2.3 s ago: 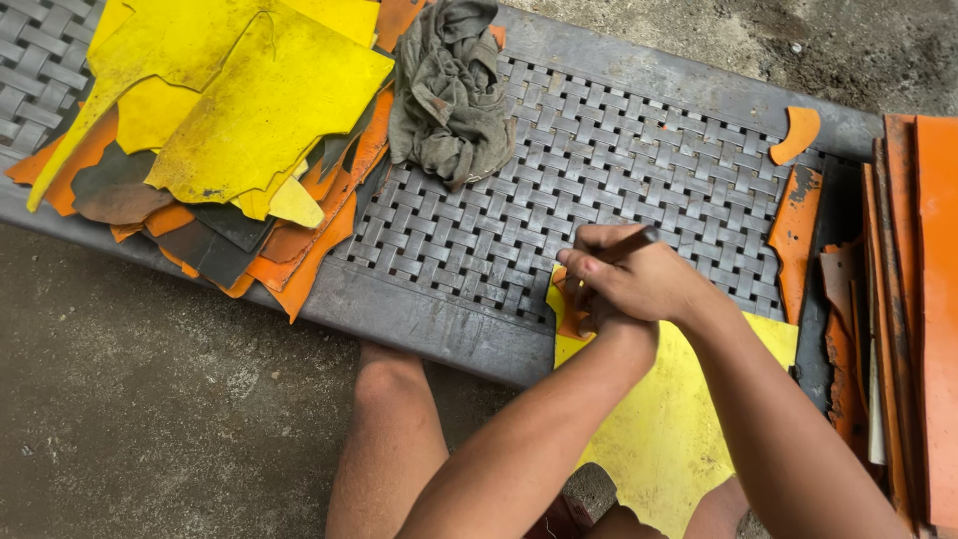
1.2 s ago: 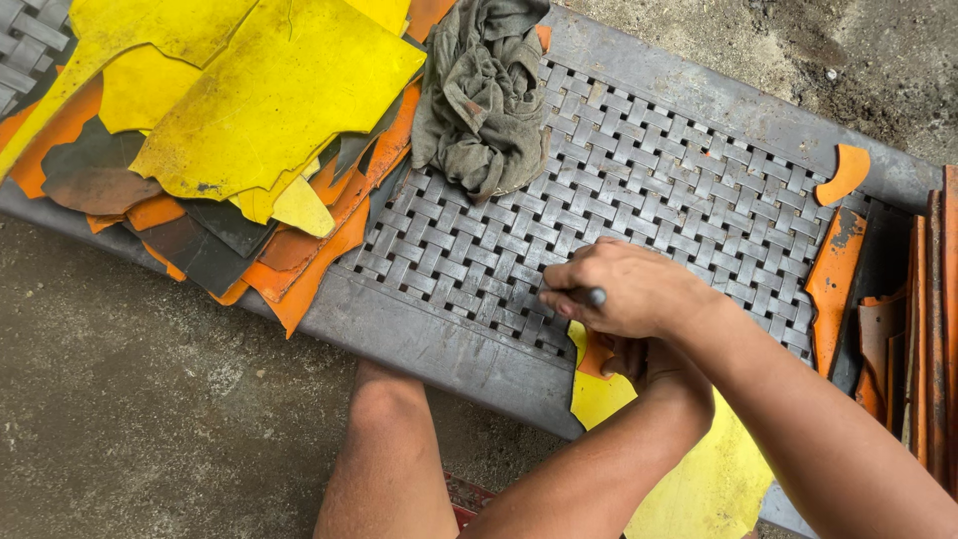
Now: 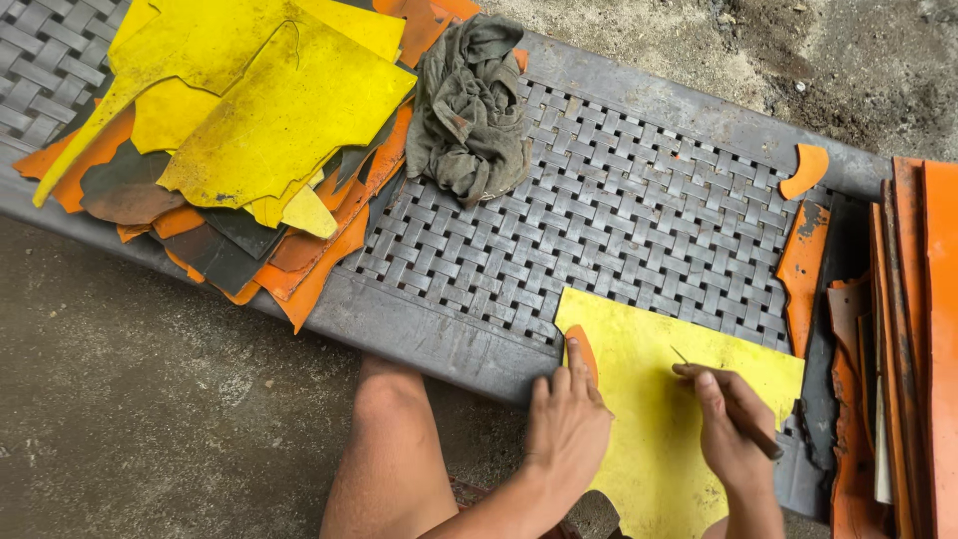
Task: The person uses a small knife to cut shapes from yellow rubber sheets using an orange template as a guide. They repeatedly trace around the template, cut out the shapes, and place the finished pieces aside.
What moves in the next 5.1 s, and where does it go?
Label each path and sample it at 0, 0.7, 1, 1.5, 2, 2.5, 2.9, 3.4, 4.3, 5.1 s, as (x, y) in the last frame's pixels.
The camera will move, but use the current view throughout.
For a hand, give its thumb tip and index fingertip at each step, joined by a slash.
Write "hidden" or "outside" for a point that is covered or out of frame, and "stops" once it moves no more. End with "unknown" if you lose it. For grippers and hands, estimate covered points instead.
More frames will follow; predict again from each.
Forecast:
small curved orange template: (582, 355) (587, 400) (612, 363) (623, 342) stops
small knife with brown handle: (729, 404) (704, 462) (647, 420) (649, 402) stops
left hand: (595, 410)/(577, 384) (571, 410)/(580, 377) (609, 387)/(603, 342) (615, 365)/(615, 331) (613, 362)/(615, 334) (582, 350)/(613, 330) (579, 348)/(612, 332) (580, 348)/(614, 331) (613, 369)/(616, 331) (616, 371)/(616, 334)
right hand: (703, 375)/(688, 373) (677, 434)/(676, 417) (609, 416)/(629, 379) (617, 389)/(630, 362) (618, 387)/(630, 361) (613, 389)/(626, 367) stops

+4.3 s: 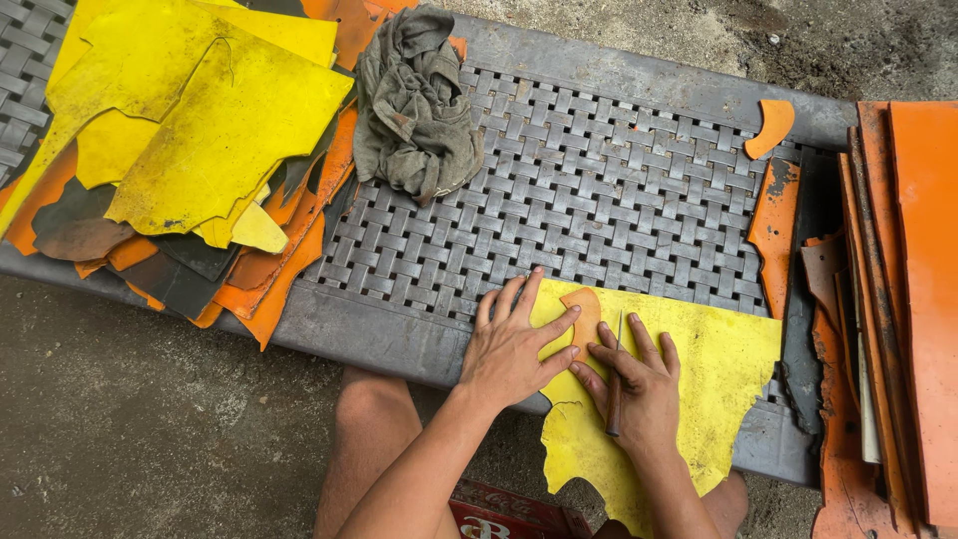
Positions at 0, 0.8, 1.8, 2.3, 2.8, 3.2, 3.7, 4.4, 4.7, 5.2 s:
small curved orange template: (585, 320) (585, 318) (586, 321) (586, 321) (584, 318) (584, 311) (583, 311) (584, 309) (579, 344) (580, 338)
small knife with brown handle: (615, 382) (616, 380) (616, 381) (614, 382) (612, 378) (681, 323) (652, 266) (636, 416) (586, 436) (631, 429)
left hand: (576, 352)/(577, 313) (579, 353)/(578, 316) (555, 336)/(578, 313) (555, 337)/(578, 311) (570, 347)/(575, 311) (570, 342)/(581, 318) (559, 336)/(579, 314) (562, 335)/(572, 315) (568, 341)/(570, 336) (596, 323)/(594, 325)
right hand: (573, 372)/(590, 350) (575, 367)/(593, 349) (575, 369)/(591, 351) (572, 371)/(591, 351) (573, 369)/(590, 351) (646, 299)/(626, 304) (627, 247)/(614, 277) (615, 376)/(596, 391) (575, 408)/(574, 386) (626, 398)/(617, 383)

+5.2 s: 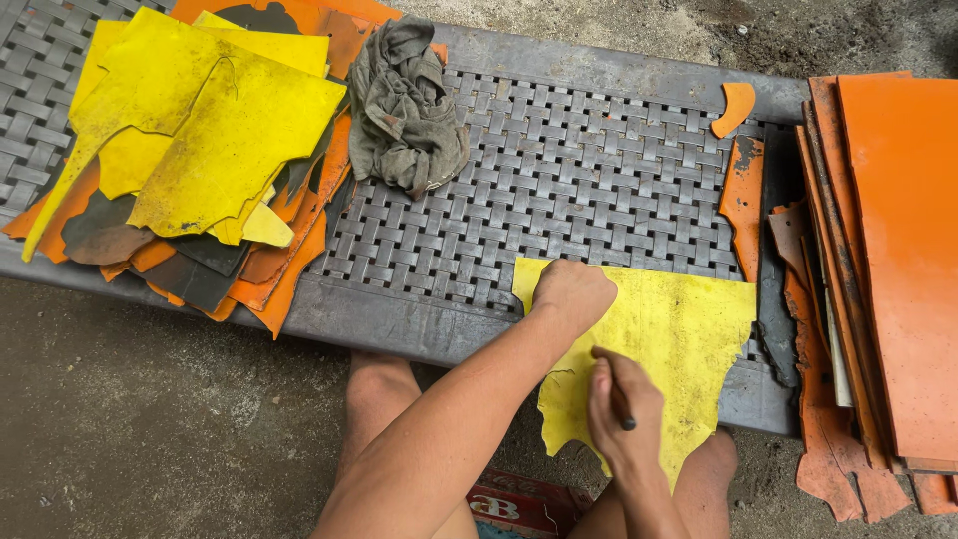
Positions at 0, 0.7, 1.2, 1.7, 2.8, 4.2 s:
small curved orange template: (568, 313) (569, 308) (567, 294) hidden (566, 303) (569, 292)
small knife with brown handle: (617, 389) (575, 247) (772, 369) (571, 388) (565, 246) (646, 205)
left hand: (582, 298)/(581, 300) (583, 307)/(577, 312) (578, 309)/(576, 291) (584, 298)/(581, 299) (593, 304)/(586, 287) (582, 308)/(578, 277)
right hand: (611, 359)/(603, 348) (544, 261)/(561, 282) (750, 311)/(717, 301) (557, 361)/(559, 336) (541, 263)/(561, 276) (603, 203)/(602, 207)

